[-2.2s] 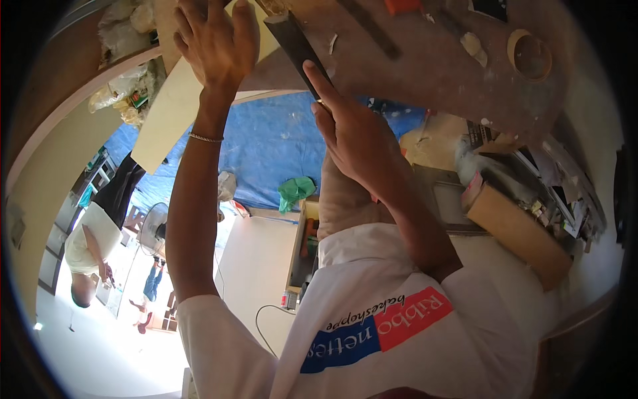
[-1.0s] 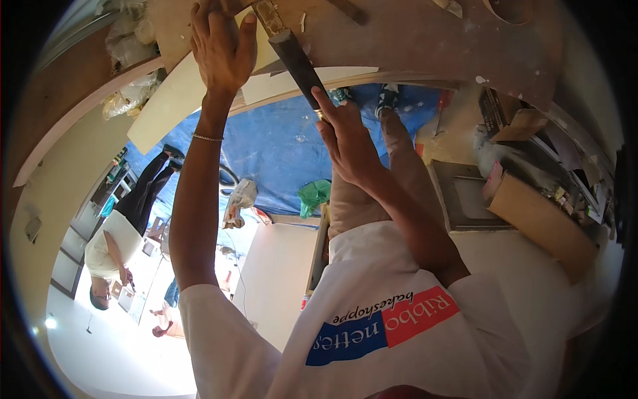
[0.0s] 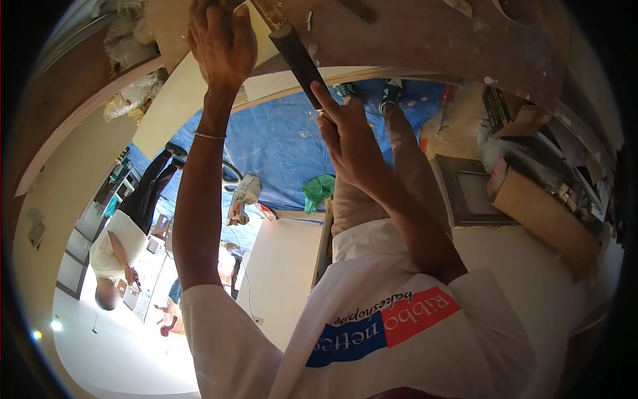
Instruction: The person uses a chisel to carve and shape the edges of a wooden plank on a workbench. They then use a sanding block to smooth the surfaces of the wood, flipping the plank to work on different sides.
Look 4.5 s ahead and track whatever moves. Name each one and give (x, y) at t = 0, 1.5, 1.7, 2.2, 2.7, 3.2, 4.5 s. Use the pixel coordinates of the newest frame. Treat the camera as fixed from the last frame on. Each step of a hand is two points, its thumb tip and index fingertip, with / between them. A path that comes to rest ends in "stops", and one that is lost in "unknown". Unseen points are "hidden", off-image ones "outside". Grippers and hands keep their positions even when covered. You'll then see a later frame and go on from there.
flat metal blade with wooden handle: (305, 73) (299, 56) (304, 65) (302, 62) (288, 42) (277, 29) (317, 105)
left hand: (237, 7)/outside (236, 5)/outside (234, 5)/outside (231, 1)/outside (228, 1)/outside (224, 3)/outside (262, 10)/(227, 5)
right hand: (320, 125)/(316, 85) (313, 111)/(311, 71) (315, 113)/(312, 74) (314, 108)/(311, 67) (301, 88)/(299, 47) (294, 80)/(293, 37) (330, 161)/(332, 121)

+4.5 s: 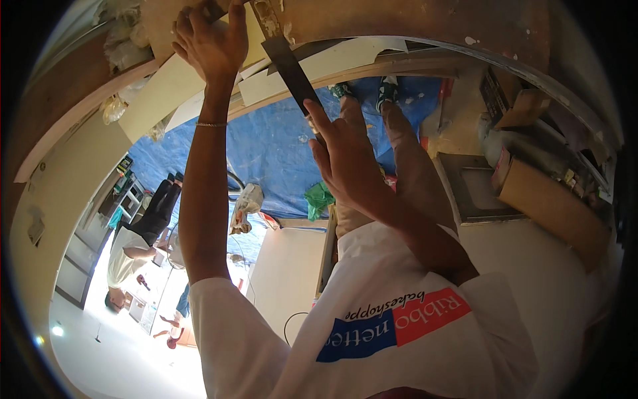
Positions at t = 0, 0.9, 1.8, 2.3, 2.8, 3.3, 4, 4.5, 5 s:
flat metal blade with wooden handle: (297, 86) (292, 76) (296, 84) (292, 80) (290, 74) (289, 76) (281, 49) (288, 71) (290, 76)
left hand: (242, 4)/(211, 3) (247, 2)/outside (242, 2)/outside (239, 4)/outside (240, 5)/outside (232, 6)/outside (229, 10)/outside stops
right hand: (316, 144)/(313, 99) (308, 141)/(308, 96) (317, 139)/(312, 92) (309, 140)/(308, 94) (310, 135)/(305, 87) (312, 132)/(305, 82) (302, 118)/(296, 67) (301, 132)/(300, 83) (306, 140)/(304, 91)

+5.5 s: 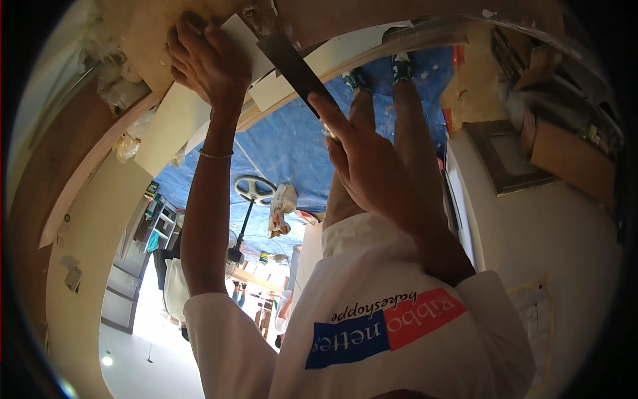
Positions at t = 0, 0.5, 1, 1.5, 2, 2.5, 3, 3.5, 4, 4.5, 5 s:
flat metal blade with wooden handle: (301, 80) (297, 72) (296, 70) (298, 73) (297, 74) (293, 63) (293, 66) (290, 59) (289, 65) (299, 77) (292, 59)
right hand: (330, 142)/(319, 92) (337, 134)/(318, 83) (330, 137)/(318, 88) (332, 137)/(318, 89) (334, 127)/(311, 78) (331, 124)/(310, 73) (328, 131)/(314, 82) (328, 132)/(311, 79) (328, 132)/(308, 85) (333, 134)/(315, 84) (333, 127)/(311, 74)

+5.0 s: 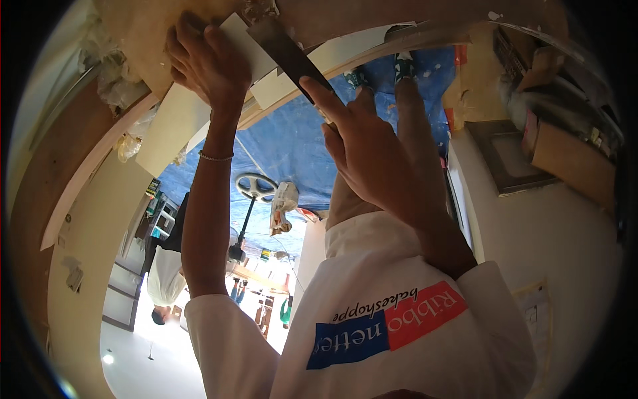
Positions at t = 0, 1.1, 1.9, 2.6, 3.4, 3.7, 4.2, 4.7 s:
flat metal blade with wooden handle: (294, 64) (285, 52) (295, 66) (295, 66) (282, 44) (271, 33) (452, 63) (478, 109)
white laminated wooden plank: (186, 108) (186, 108) (187, 109) (186, 110) (185, 109) (186, 109) (183, 114) (179, 124)
left hand: (216, 27)/(185, 17) (217, 29)/(186, 19) (215, 27)/(183, 18) (219, 29)/(187, 19) (217, 28)/(186, 18) (219, 27)/(186, 19) (264, 28)/(220, 6) (273, 68)/(225, 15)
right hand: (336, 132)/(314, 79) (328, 132)/(308, 80) (328, 130)/(313, 81) (335, 126)/(309, 73) (320, 119)/(301, 69) (305, 94)/(293, 44) (453, 122)/(459, 79) (480, 162)/(487, 123)

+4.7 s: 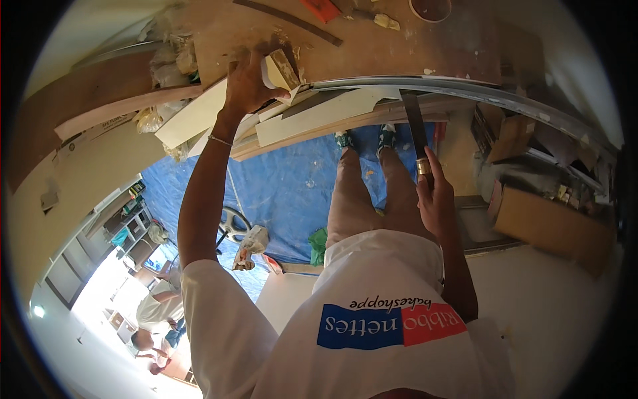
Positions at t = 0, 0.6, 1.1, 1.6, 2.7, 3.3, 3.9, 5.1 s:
flat metal blade with wooden handle: (418, 138) (422, 140) (463, 115) (474, 153) (380, 156) (320, 97) (284, 70) (270, 66)
white laminated wooden plank: (211, 106) (259, 138) (283, 129) (256, 83) (259, 18) (272, 66) (280, 69) (299, 64)
left hand: (284, 94)/(269, 48) (263, 93)/(203, 71) (170, 159)/(147, 155) (179, 183)/(180, 173) (286, 90)/(288, 83) (272, 25)/(263, 5) (276, 17)/(268, 3) (280, 13)/(268, 1)
right hand: (419, 178)/(426, 149) (423, 183)/(436, 144) (433, 171)/(447, 149) (437, 189)/(453, 174) (366, 201)/(380, 179) (360, 118)/(346, 90) (318, 51)/(280, 54) (272, 40)/(253, 49)

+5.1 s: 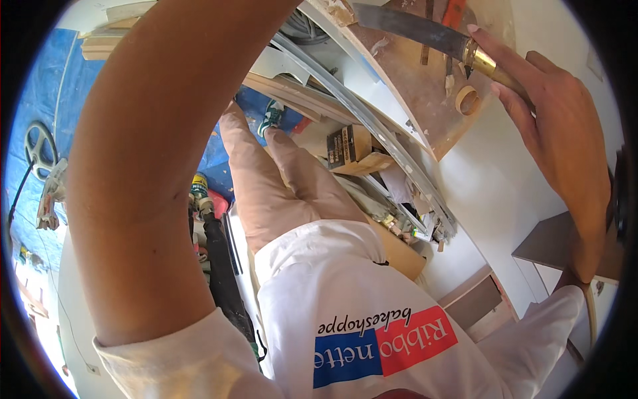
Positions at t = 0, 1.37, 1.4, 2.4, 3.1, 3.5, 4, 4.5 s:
flat metal blade with wooden handle: (434, 35) (429, 32) (426, 27) (423, 34) (412, 52) (409, 53) (406, 53) (370, 87)
white laminated wooden plank: (334, 6) (327, 8) (327, 9) (322, 5) (319, 6) (321, 10) (320, 1) (330, 2)
right hand: (510, 85)/(477, 30) (490, 72)/(464, 23) (490, 71)/(465, 23) (479, 74)/(463, 29) (457, 95)/(450, 54) (440, 103)/(441, 65) (437, 99)/(440, 61) (405, 136)/(408, 96)

